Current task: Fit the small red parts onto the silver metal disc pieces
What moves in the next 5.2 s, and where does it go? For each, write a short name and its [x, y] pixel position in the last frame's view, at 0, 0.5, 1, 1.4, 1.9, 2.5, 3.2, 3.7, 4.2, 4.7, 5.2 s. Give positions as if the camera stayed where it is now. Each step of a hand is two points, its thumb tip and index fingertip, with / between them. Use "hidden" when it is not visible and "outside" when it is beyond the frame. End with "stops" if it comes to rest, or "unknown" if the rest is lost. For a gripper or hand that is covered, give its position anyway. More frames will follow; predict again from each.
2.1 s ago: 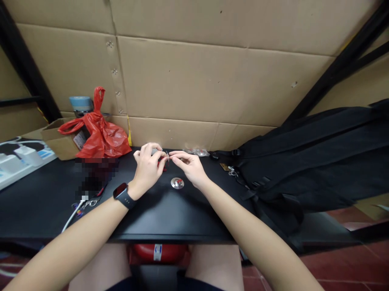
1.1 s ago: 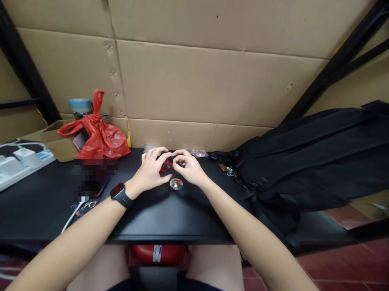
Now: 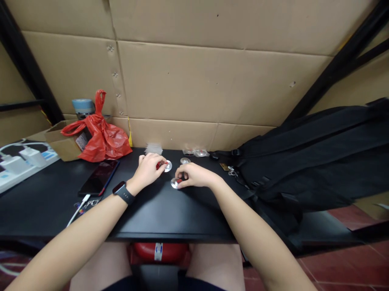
silver metal disc: [168, 167] [170, 165] [169, 163] [170, 165] [182, 163] [183, 162] [195, 161] [193, 176] [186, 172] [183, 170] [179, 169]
silver metal disc: [176, 184] [173, 166] [171, 163] [171, 166] [184, 164] [185, 163] [197, 162] [194, 177] [188, 173] hidden hidden
small clear plastic bag: hidden hidden hidden hidden hidden [152, 149] [182, 173] [179, 173] [179, 174] stops
left hand: [166, 164]/[166, 166] [166, 164]/[166, 165] [167, 163]/[167, 165] [167, 164]/[168, 166] [151, 163]/[153, 159] [148, 156]/[152, 151] [181, 189]/[183, 187] [179, 194]/[186, 185] [180, 195]/[187, 187] [180, 194]/[185, 188] [174, 188]/[179, 183]
right hand: [176, 185]/[175, 180] [176, 166]/[176, 169] [172, 163]/[170, 157] [171, 165]/[168, 159] [181, 170]/[176, 161] [183, 169]/[179, 159] [194, 169]/[191, 164] [193, 186]/[192, 179] [189, 179]/[184, 172] [179, 171]/[179, 168] [187, 177]/[186, 178]

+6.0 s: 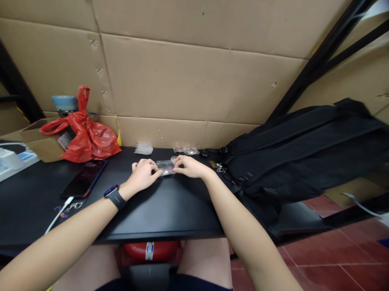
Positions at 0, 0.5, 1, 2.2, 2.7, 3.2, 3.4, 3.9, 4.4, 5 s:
silver metal disc: hidden hidden [167, 171] [170, 168] [166, 152] stops
small clear plastic bag: [165, 167] [166, 169] [166, 171] [167, 168] [164, 152] stops
left hand: [161, 171]/[158, 176] [167, 175]/[167, 166] [159, 170]/[162, 159] [153, 164]/[157, 157] [144, 158]/[147, 152] [151, 171]/[151, 171] [156, 170]/[156, 172] [157, 170]/[157, 173] [158, 165]/[159, 169] [156, 162]/[156, 160]
right hand: [174, 171]/[175, 173] [172, 173]/[170, 169] [173, 169]/[170, 161] [172, 176]/[167, 163] [168, 156]/[165, 149] [172, 161]/[171, 156] [174, 162]/[174, 159] [171, 161]/[172, 158] [170, 160]/[172, 159] [170, 160]/[170, 155]

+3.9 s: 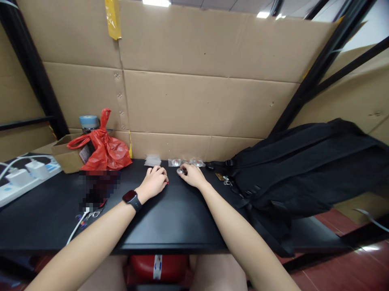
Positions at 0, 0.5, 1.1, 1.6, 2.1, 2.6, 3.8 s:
silver metal disc: [181, 171] [181, 171] [181, 169] [168, 171] [166, 170] [167, 168] [176, 188]
small red plastic part: hidden [169, 178] [168, 175] [165, 171] [165, 169] [166, 169] [178, 184]
left hand: [167, 182]/[167, 184] [168, 177]/[169, 180] [167, 174]/[167, 172] [165, 171]/[163, 166] [165, 171]/[164, 166] [165, 172]/[164, 167] [160, 183]/[160, 180]
right hand: [180, 173]/[181, 171] [179, 173]/[181, 171] [179, 173]/[179, 168] [168, 179]/[168, 167] [166, 178]/[168, 170] [167, 175]/[171, 172] [177, 182]/[178, 184]

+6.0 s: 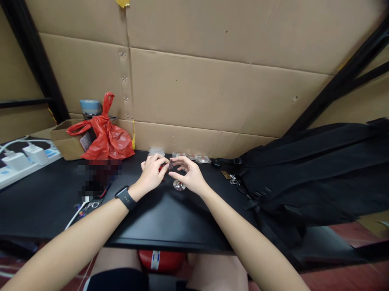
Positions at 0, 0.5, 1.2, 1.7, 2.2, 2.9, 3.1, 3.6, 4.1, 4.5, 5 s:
silver metal disc: [179, 185] [179, 185] [179, 185] [179, 185] [179, 185] [179, 185] [175, 172] [174, 171] [173, 171] [181, 167] [182, 164]
silver metal disc: [171, 165] [169, 165] [172, 164] [175, 166] [177, 176] [170, 171] [171, 171] [172, 170] [171, 170] [180, 166] [180, 164]
small red plastic part: [168, 165] [169, 165] [170, 165] [174, 168] [175, 172] [167, 170] [169, 171] [171, 170] [173, 170] [175, 170] [176, 168]
left hand: [168, 165]/[169, 167] [167, 168]/[168, 167] [168, 166]/[168, 166] [171, 166]/[170, 167] [174, 175]/[174, 172] [167, 172]/[166, 173] [166, 170]/[167, 171] [169, 169]/[169, 171] [169, 172]/[169, 171] [154, 166]/[157, 164] [152, 163]/[156, 159]
right hand: [169, 174]/[171, 161] [168, 174]/[171, 162] [171, 171]/[176, 165] [174, 166]/[173, 171] [176, 168]/[177, 172] [181, 183]/[182, 185] [180, 173]/[179, 175] [174, 168]/[176, 170] [171, 174]/[171, 167] [177, 169]/[178, 164] [179, 168]/[180, 162]

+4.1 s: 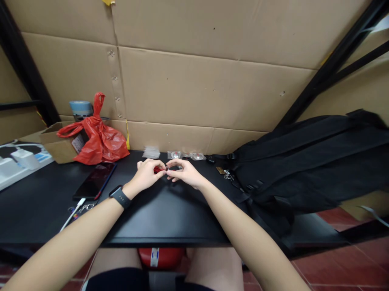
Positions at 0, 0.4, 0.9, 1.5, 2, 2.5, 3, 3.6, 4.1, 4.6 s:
silver metal disc: [168, 169] [176, 165] [177, 162] [178, 159] [192, 155] [192, 156] [191, 156] [191, 162] [193, 181] [190, 185]
silver metal disc: [167, 168] [175, 165] [175, 162] [177, 159] [190, 155] [190, 155] [189, 156] [189, 162] [192, 182] [189, 186]
small clear plastic bag: hidden hidden hidden [152, 153] [178, 175] [185, 197] [187, 190] [189, 194] [180, 182] [178, 180]
left hand: [165, 171]/[165, 170] [150, 165]/[152, 163] [148, 162]/[152, 158] [147, 162]/[152, 153] [171, 170]/[175, 173] [175, 189]/[180, 192] [185, 205]/[192, 195] [187, 216]/[194, 203] [181, 207]/[189, 193] [179, 206]/[188, 194]
right hand: [166, 173]/[167, 166] [172, 168]/[173, 162] [174, 166]/[175, 160] [176, 165]/[177, 159] [184, 159]/[184, 152] [184, 159]/[184, 153] [184, 161]/[184, 154] [186, 169]/[183, 162] [193, 189]/[185, 182] [191, 194]/[185, 182]

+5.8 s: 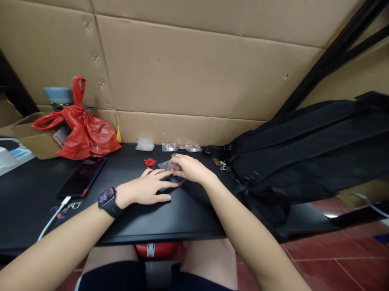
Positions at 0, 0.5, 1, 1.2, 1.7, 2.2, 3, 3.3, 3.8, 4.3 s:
silver metal disc: hidden [170, 166] [170, 167] [171, 166] [168, 169] [166, 164] [163, 155] [165, 152] [189, 143] [190, 143]
small clear plastic bag: [173, 172] [170, 171] [169, 167] [169, 165] [168, 169] [165, 164] [163, 155] [166, 152] [190, 143] [190, 143]
left hand: [169, 200]/[179, 187] [166, 192]/[169, 184] [164, 173]/[162, 172] [163, 171]/[161, 175] [164, 170]/[166, 170] [157, 166]/[161, 156] [155, 158]/[155, 151] [157, 157]/[155, 150] [142, 155]/[145, 151] [149, 170]/[150, 171]
right hand: [174, 173]/[169, 167] [176, 182]/[175, 174] [179, 169]/[178, 170] [176, 167]/[180, 170] [170, 172]/[168, 168] [171, 168]/[169, 161] [168, 160]/[168, 153] [170, 156]/[171, 149] [195, 144]/[198, 137] [175, 161]/[173, 155]

